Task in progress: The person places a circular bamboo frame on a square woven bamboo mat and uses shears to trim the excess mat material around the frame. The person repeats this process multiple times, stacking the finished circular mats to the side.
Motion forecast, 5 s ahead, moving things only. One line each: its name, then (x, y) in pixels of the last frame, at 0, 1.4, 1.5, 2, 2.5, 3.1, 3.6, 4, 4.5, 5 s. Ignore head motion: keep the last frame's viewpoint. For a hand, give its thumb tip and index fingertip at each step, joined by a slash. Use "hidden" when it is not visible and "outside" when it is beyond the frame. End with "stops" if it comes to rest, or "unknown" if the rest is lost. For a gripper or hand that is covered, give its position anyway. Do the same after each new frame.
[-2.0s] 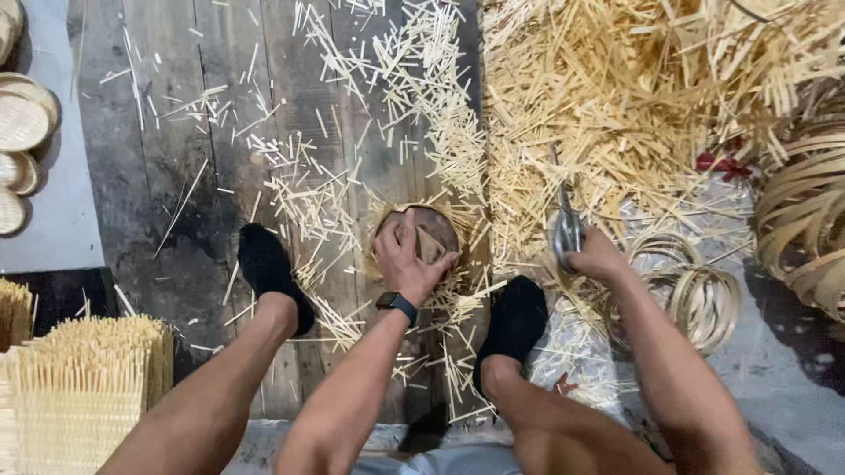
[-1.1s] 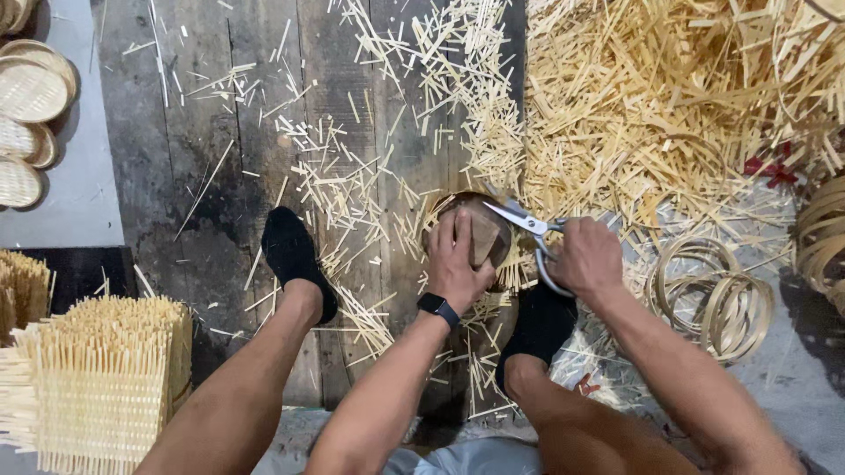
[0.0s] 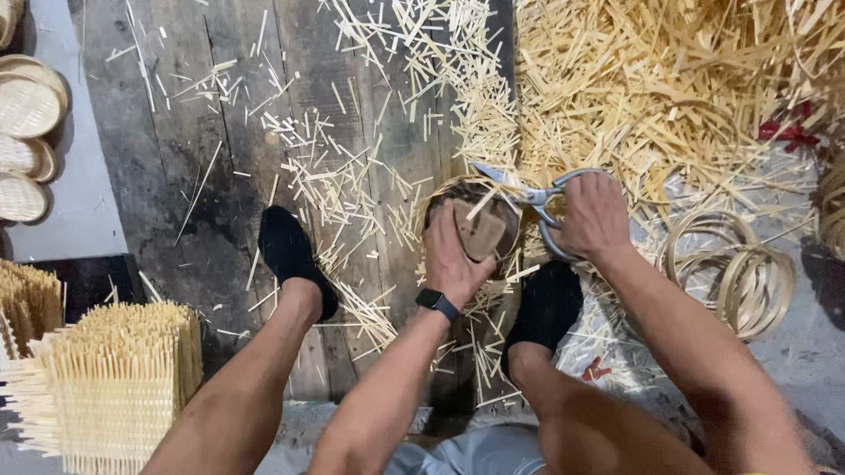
metal shears: (536, 198) (545, 204) (528, 204) (535, 202) (543, 203) (583, 179) (591, 172) stops
round wooden mold with block handle: (474, 223) (472, 227) (473, 229) (468, 226) (472, 227) (470, 228) (486, 244) (480, 239) (482, 236) (474, 219)
round woven bamboo tray: (474, 223) (471, 228) (472, 229) (468, 226) (471, 227) (470, 229) (486, 244) (480, 240) (482, 239) (474, 220)
left hand: (490, 254)/(442, 200) (474, 262)/(467, 196) (474, 266)/(480, 201) (488, 261)/(486, 212) (490, 269)/(487, 207) (486, 261)/(465, 197) (485, 205)/(478, 196) (440, 216)/(436, 211) (438, 234)/(439, 231) (451, 248)/(457, 252)
right hand: (551, 222)/(584, 199) (560, 217)/(586, 202) (543, 225)/(576, 195) (554, 209)/(577, 205) (559, 217)/(584, 208) (585, 207)/(611, 207) (519, 227)/(526, 229) (523, 241)/(533, 243) (526, 243)/(525, 244) (505, 245)/(510, 253)

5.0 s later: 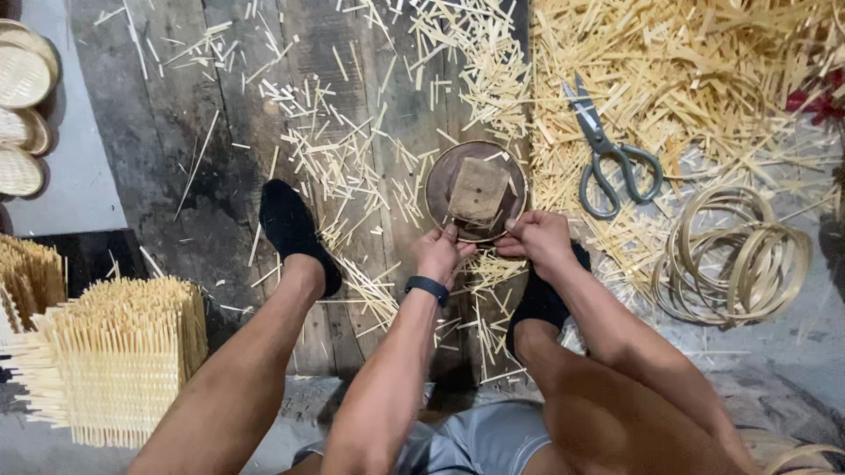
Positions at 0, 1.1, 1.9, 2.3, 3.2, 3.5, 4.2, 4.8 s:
round wooden mold with block handle: (477, 193) (533, 212) (455, 198) (443, 200) (459, 202) stops
round woven bamboo tray: (477, 194) (418, 209) hidden hidden hidden hidden hidden hidden
large stack of square woven mats: (116, 362) (116, 362) (116, 362) (116, 362) (180, 313) (178, 242) (148, 181) (170, 175)
woven bamboo mat: hidden hidden hidden hidden hidden hidden (143, 180) outside
left hand: (452, 223)/(459, 227) (380, 190)/(382, 191) (453, 183)/(456, 181) (218, 227)/(200, 195) (164, 354)/(167, 346) (160, 282)/(151, 275) (162, 229)/(152, 232) outside
right hand: (508, 220)/(513, 228) (576, 234)/(548, 213) (516, 194)/(492, 187) (514, 200)/(515, 203) (576, 224)/(573, 231) (577, 225)/(563, 234) (595, 250)/(580, 247) (578, 250)/(568, 244)

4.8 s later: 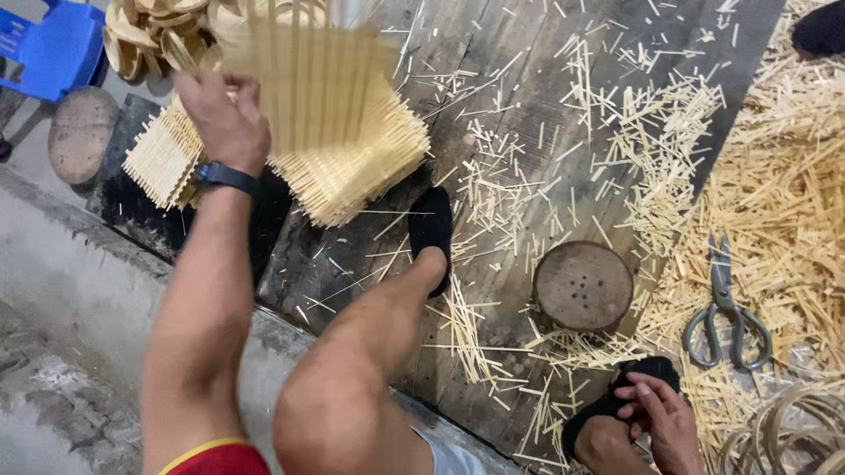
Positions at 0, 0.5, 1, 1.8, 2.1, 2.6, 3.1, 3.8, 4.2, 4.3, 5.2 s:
woven bamboo mat: (306, 77) (609, 287) (602, 287) (639, 301) stops
bamboo ring frame: hidden hidden hidden outside (765, 417) (784, 474) (736, 446) (681, 338) (685, 333) (686, 310) (605, 293)
left hand: (247, 89)/(241, 85) (548, 248)/(545, 247) (533, 277)/(517, 243) (550, 246)/(528, 212) (731, 321)/(735, 292) (781, 313)/(784, 388) (695, 264)/(697, 333) (675, 242)/(667, 266) (660, 228)/(640, 251) (646, 221)/(632, 241) (562, 266)/(564, 251)
right hand: (643, 389)/(631, 379) (648, 312)/(643, 305) (627, 311)/(647, 301) outside outside (790, 407)/(814, 390) (718, 346)/(739, 351) (839, 319)/(781, 333) (794, 309)/(749, 336) (828, 318)/(767, 329) (654, 307)/(664, 305)

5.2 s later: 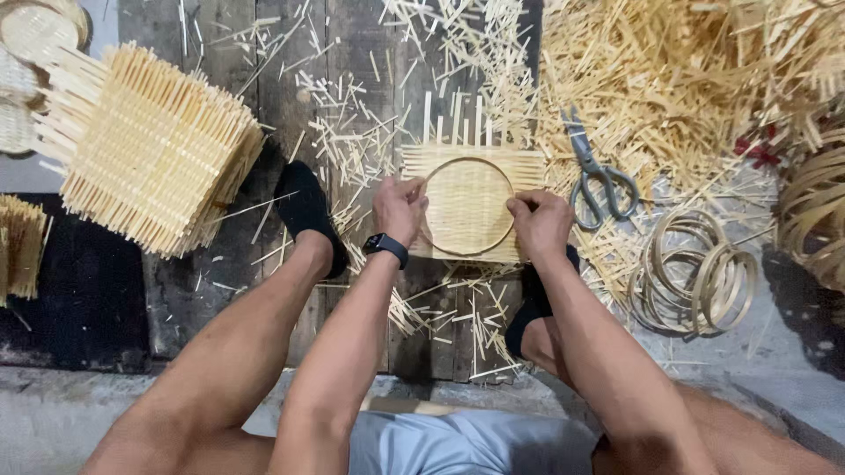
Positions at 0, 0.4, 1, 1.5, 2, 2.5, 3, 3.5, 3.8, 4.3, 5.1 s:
metal shears: (590, 168) (590, 168) (590, 168) (590, 168) (590, 168) (590, 168) (590, 168) (590, 168) (589, 179) (611, 257) (568, 236)
round wooden mold with block handle: hidden hidden hidden hidden hidden hidden hidden hidden (481, 210) (494, 214) (491, 182)
woven bamboo mat: (470, 201) (470, 201) (470, 201) (470, 210) (478, 195) (479, 184) (465, 204) (504, 200) (505, 219) (531, 201) (536, 168)
bamboo ring frame: (469, 206) (471, 203) (473, 211) (473, 222) (476, 222) (479, 212) (465, 226) (475, 217) (481, 212) (494, 214) (491, 182)
left hand: (424, 196)/(420, 180) (426, 190)/(418, 190) (428, 199)/(422, 197) (434, 187)/(429, 181) (469, 176)/(472, 168) (470, 168)/(472, 160) (465, 170)/(457, 179) (474, 211)/(469, 191) (468, 274)/(477, 263) (518, 242)/(479, 190) (501, 208)/(498, 145)
right hand: (511, 201)/(519, 195) (517, 200)/(524, 194) (520, 207)/(524, 206) (504, 228)/(522, 210) (449, 269)/(450, 213) (446, 263)/(448, 210) (480, 171)/(481, 189) (688, 189)/(700, 193) (596, 225)/(616, 212) (613, 269)/(615, 266) (565, 256)/(581, 252)

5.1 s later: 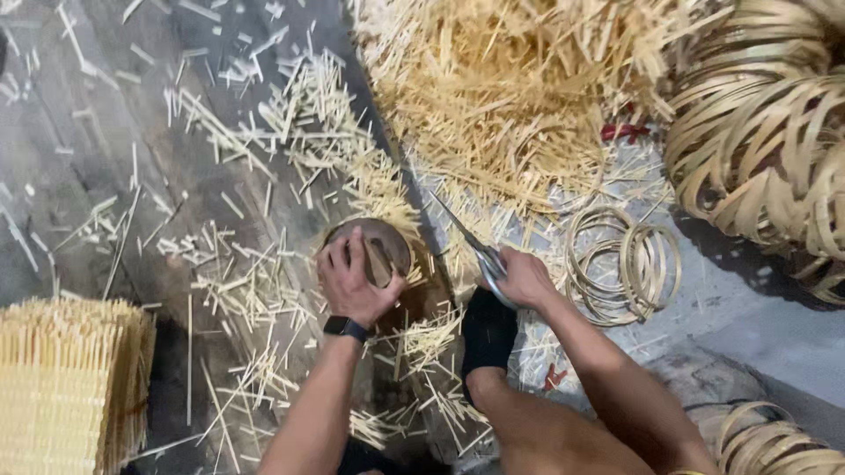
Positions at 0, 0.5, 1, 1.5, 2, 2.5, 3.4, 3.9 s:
metal shears: (483, 253) (446, 257) (444, 236) (443, 236) (444, 232) (440, 232) (441, 225) (425, 232)
round wooden mold with block handle: (368, 255) (369, 256) (390, 263) (390, 277) (377, 276) (372, 271) stops
woven bamboo mat: (371, 255) (369, 259) (390, 267) (388, 278) (372, 277) (370, 271) stops
bamboo ring frame: (368, 255) (369, 256) (391, 265) (390, 277) (374, 277) (372, 271) stops
left hand: (392, 271)/(355, 222) (398, 268)/(340, 249) (404, 290)/(371, 245) (390, 306)/(383, 247) (404, 302)/(368, 251) (398, 287)/(330, 269) (381, 305)/(372, 248) (410, 294)/(394, 251)
right hand: (482, 280)/(500, 266) (452, 276)/(473, 257) (461, 259)/(479, 231) (468, 241)/(479, 226) (469, 232)/(484, 227) (463, 238)/(481, 229) (467, 241)/(485, 223) (444, 250)/(467, 226)

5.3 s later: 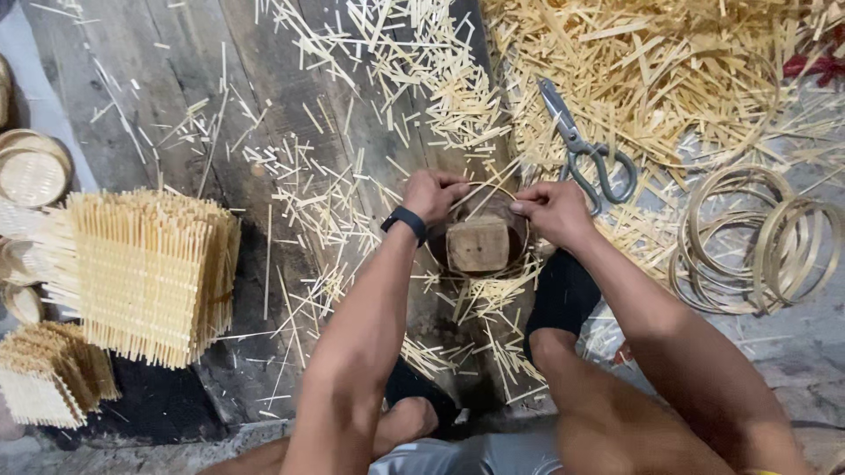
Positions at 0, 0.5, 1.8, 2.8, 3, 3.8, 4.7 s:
round wooden mold with block handle: (479, 239) (479, 229) (488, 235) (535, 228) (545, 227) (429, 209) (438, 222)
woven bamboo mat: (479, 239) (465, 232) (428, 265) (389, 245) (343, 212) outside outside
bamboo ring frame: (481, 230) (465, 228) (428, 265) (389, 245) (343, 212) outside outside
bamboo ring frame: hidden hidden hidden hidden hidden (756, 201) (623, 205)
left hand: (465, 190)/(463, 182) (427, 221)/(424, 222) (450, 260)/(435, 235) (394, 237)/(395, 232) (367, 207)/(369, 200) (395, 215)/(405, 219) (541, 240)/(558, 223)
right hand: (513, 206)/(514, 201) (524, 230)/(530, 228) (505, 240)/(511, 215) (584, 243)/(558, 201) (592, 241)/(566, 202) (707, 157)/(711, 151) (697, 185)/(713, 154)

